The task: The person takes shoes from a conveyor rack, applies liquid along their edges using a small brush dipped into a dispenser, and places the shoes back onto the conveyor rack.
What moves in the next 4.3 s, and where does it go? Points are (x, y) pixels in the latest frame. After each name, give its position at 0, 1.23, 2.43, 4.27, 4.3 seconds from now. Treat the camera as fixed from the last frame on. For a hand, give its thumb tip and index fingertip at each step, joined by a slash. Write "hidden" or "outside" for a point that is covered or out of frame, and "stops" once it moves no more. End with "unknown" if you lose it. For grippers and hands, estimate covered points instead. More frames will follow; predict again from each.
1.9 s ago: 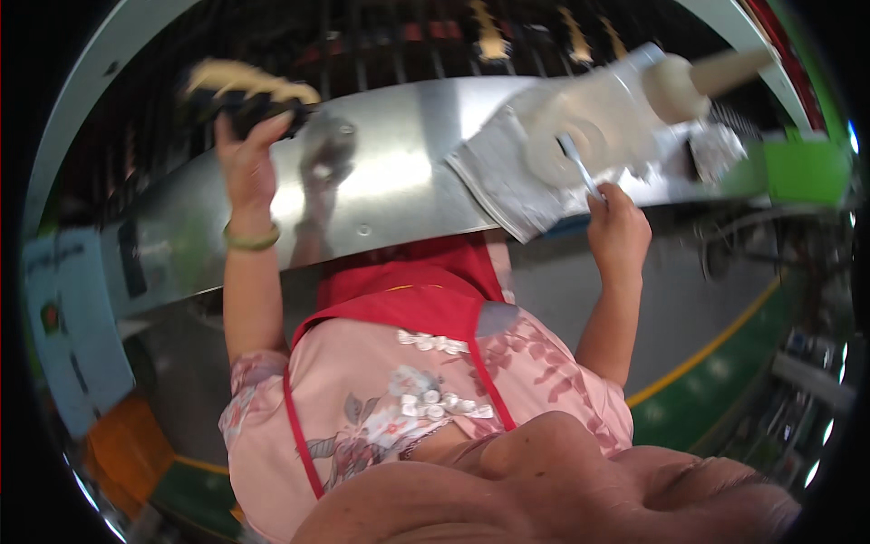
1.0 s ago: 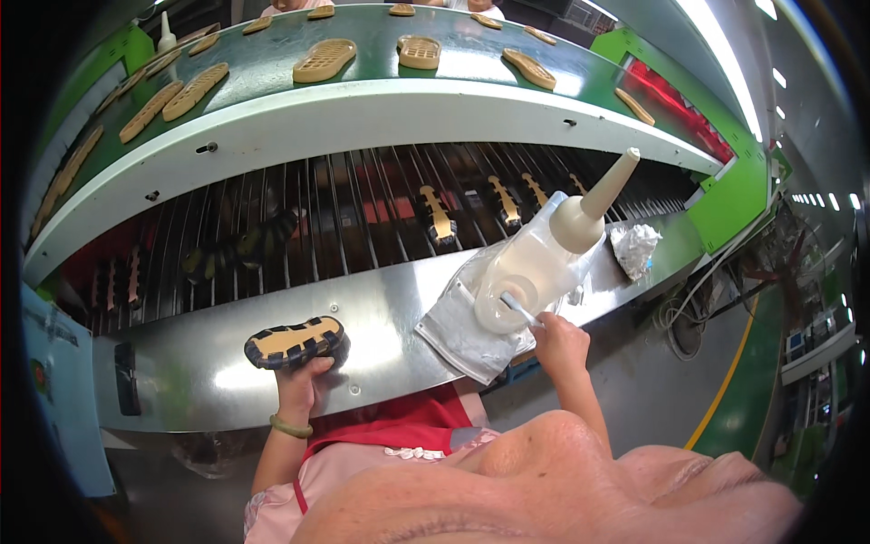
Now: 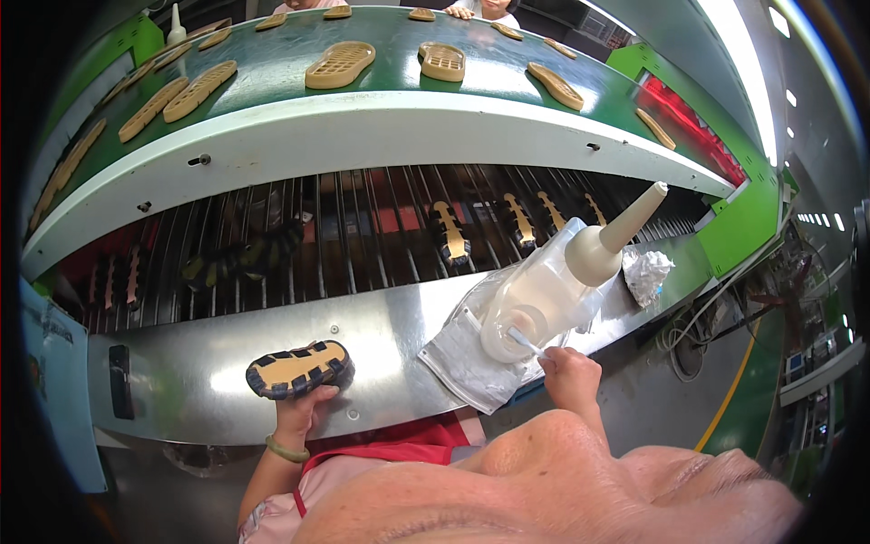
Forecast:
navy and olive sandal with tan sole: (296, 369) (295, 370) (294, 368) (316, 357) (316, 357)
left hand: (331, 392)/(315, 358) (333, 394)/(313, 359) (324, 392)/(313, 361) (365, 371)/(332, 323) (367, 370)/(332, 322)

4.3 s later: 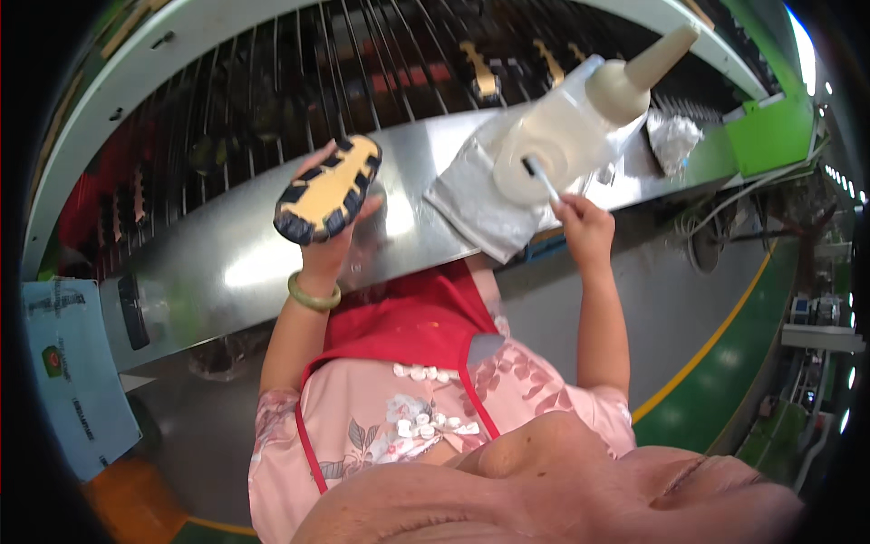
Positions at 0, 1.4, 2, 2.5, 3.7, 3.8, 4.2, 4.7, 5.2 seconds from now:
light blue toothbrush with black bristles: (546, 184) (425, 179) (430, 150) (420, 177) (426, 208) (423, 211) (418, 203) (412, 185) (412, 177)
navy and olive sandal with tan sole: (328, 189) (378, 197) (377, 210) (367, 200) (366, 194) (365, 194) (374, 205) (372, 204) (367, 222)
left hand: (384, 198)/(344, 148) (387, 183)/(357, 157) (390, 197)/(363, 168) (377, 188)/(348, 158) (372, 189)/(350, 154) (370, 190)/(352, 155) (385, 218)/(371, 170) (380, 267)/(396, 206) (359, 274)/(396, 206)
right hand: (559, 202)/(563, 198) (437, 201)/(435, 189) (441, 173)/(444, 159) (437, 199)/(437, 184) (436, 227)/(436, 208) (435, 229)/(436, 210) (428, 221)/(428, 205) (419, 200)/(423, 181) (429, 191)/(434, 178)

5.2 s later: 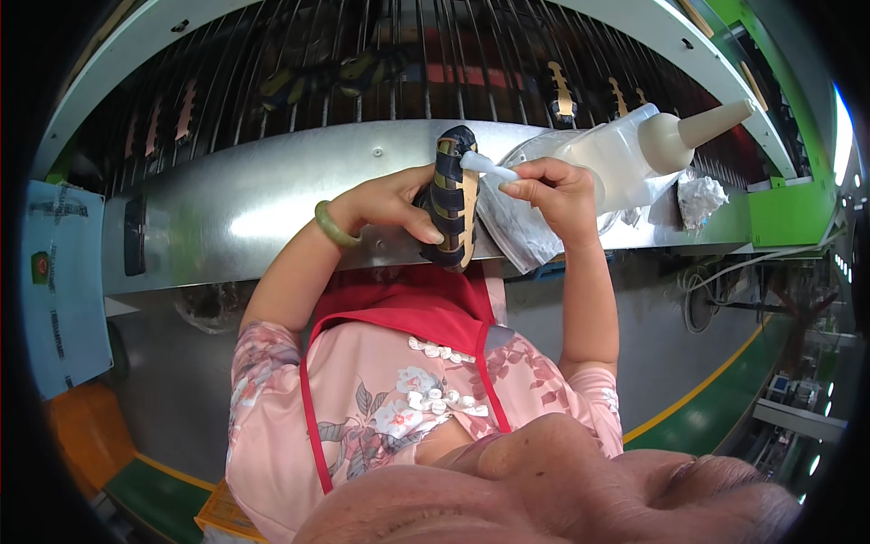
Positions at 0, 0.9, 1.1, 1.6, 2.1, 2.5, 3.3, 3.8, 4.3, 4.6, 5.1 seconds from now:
light blue toothbrush with black bristles: (496, 170) (466, 192) (470, 175) (496, 127) (529, 117) (504, 160) (451, 174) (456, 173) (455, 173) (449, 167) (470, 156)
navy and olive sandal with tan sole: (451, 197) (423, 167) (428, 170) (444, 161) (470, 150) (456, 140) (411, 131) (409, 148) (404, 159) (400, 162) (411, 167)
left hand: (437, 241)/(476, 191) (404, 157)/(426, 126) (412, 164)/(429, 129) (431, 151)/(452, 124) (454, 122)/(485, 109) (438, 109)/(470, 103) (389, 109)/(421, 100) (386, 125)/(419, 117) (389, 139)/(417, 130) (383, 153)/(411, 138) (392, 160)/(422, 128)
right hand: (508, 187)/(515, 177) (480, 211)/(479, 207) (481, 203)/(475, 202) (503, 155)/(505, 149) (538, 145)/(542, 136) (517, 179)/(523, 168) (471, 198)/(469, 199) (472, 194)/(464, 193) (471, 192)/(465, 188) (468, 193)/(460, 191) (485, 183)/(475, 179)

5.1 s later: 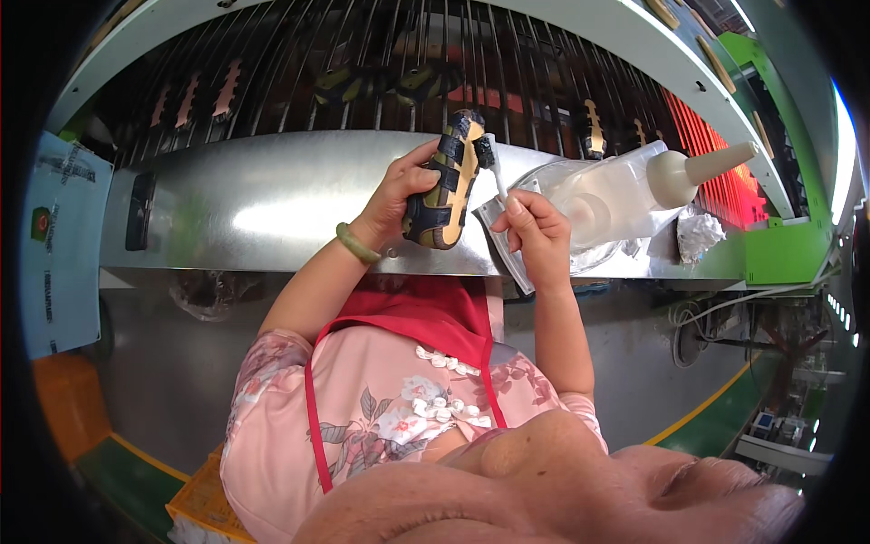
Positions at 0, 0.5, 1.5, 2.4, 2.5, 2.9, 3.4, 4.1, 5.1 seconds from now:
light blue toothbrush with black bristles: (499, 178) (494, 175) (491, 189) (462, 225) (460, 221) (463, 193) (465, 211) (458, 224) (507, 200)
navy and olive sandal with tan sole: (447, 181) (446, 192) (440, 194) (421, 173) (423, 175) (426, 177) (426, 187) (426, 196) (433, 162)
left hand: (434, 172)/(458, 147) (438, 190)/(457, 154) (435, 177)/(457, 162) (415, 156)/(429, 140) (418, 158)/(432, 143) (424, 159)/(440, 148) (420, 152)/(446, 163) (423, 159)/(452, 176) (433, 152)/(429, 133)
right hand: (510, 203)/(501, 199) (503, 201)/(501, 195) (495, 212)/(499, 202) (473, 249)/(468, 245) (470, 245)/(468, 239) (473, 218)/(475, 211) (473, 227)/(477, 217) (479, 216)/(484, 206) (515, 233)/(508, 217)

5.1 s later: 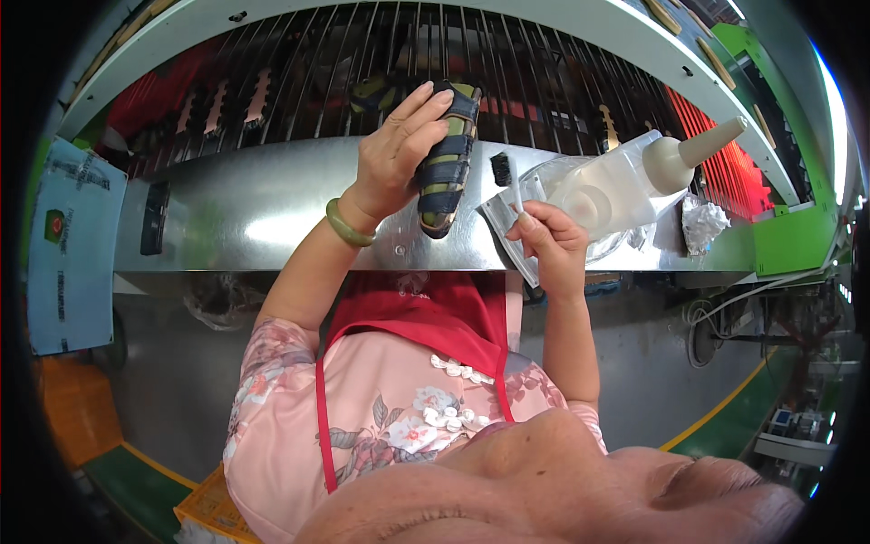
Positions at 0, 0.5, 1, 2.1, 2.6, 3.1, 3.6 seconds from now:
light blue toothbrush with black bristles: (517, 192) (501, 191) (508, 182) (507, 205) (515, 210) (505, 212) (596, 270)
navy and olive sandal with tan sole: (447, 156) (456, 165) (451, 167) (451, 163) (449, 164) (449, 171) (494, 105)
left hand: (447, 149)/(443, 129) (452, 151)/(453, 134) (447, 150)/(447, 138) (446, 151)/(449, 131) (438, 157)/(445, 130) (443, 171)/(450, 136) (517, 139)/(506, 108)
right hand: (525, 221)/(518, 209) (510, 221)/(509, 206) (514, 206)/(517, 191) (509, 227)/(512, 212) (515, 228)/(520, 213) (511, 228)/(515, 214) (582, 269)/(580, 257)

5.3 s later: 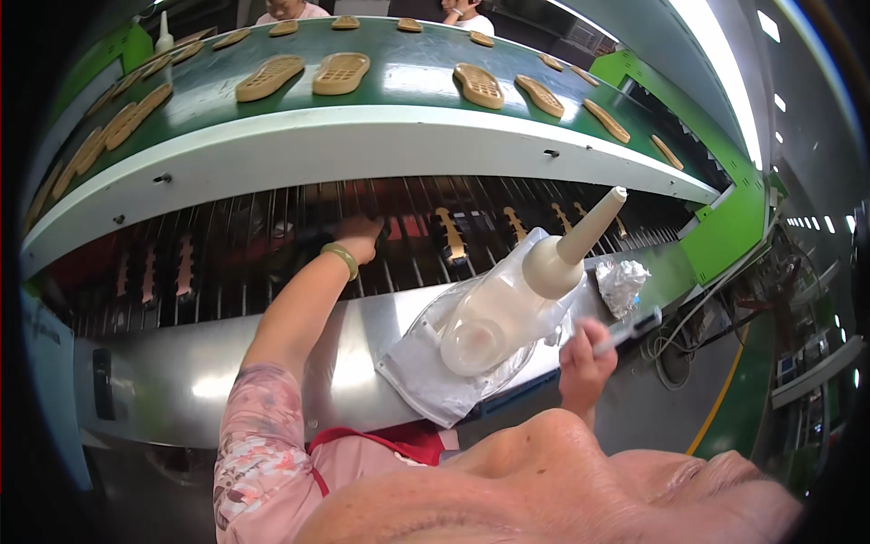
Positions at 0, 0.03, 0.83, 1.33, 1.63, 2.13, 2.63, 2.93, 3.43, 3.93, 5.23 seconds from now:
light blue toothbrush with black bristles: (618, 335) (618, 324) (472, 291) (504, 344) (498, 359) (486, 363) (500, 348) (491, 354) (495, 351) (386, 387) (388, 390)
navy and olive sandal with tan sole: (372, 228) (373, 230) (253, 360) (253, 370) (269, 375) (261, 384) (296, 378) (310, 377) (330, 376) (323, 389) (314, 396)
left hand: (365, 263)/(376, 222) (364, 262)/(376, 219) (257, 362)/(272, 327) (287, 383)/(262, 344) (299, 384)/(267, 344) (303, 393)/(266, 352) (339, 378)/(299, 334) (349, 380)/(309, 335) (359, 370)/(332, 335) (349, 362)/(330, 343) (343, 371)/(325, 344)
right hand: (573, 338)/(573, 328) (569, 330)/(570, 312) (478, 317)/(461, 304) (519, 359)/(524, 350) (516, 371)/(522, 367) (505, 372)/(509, 375) (515, 358)/(501, 365) (503, 366)/(492, 370) (500, 372)/(504, 365) (405, 410)/(399, 401) (399, 407)/(398, 394)

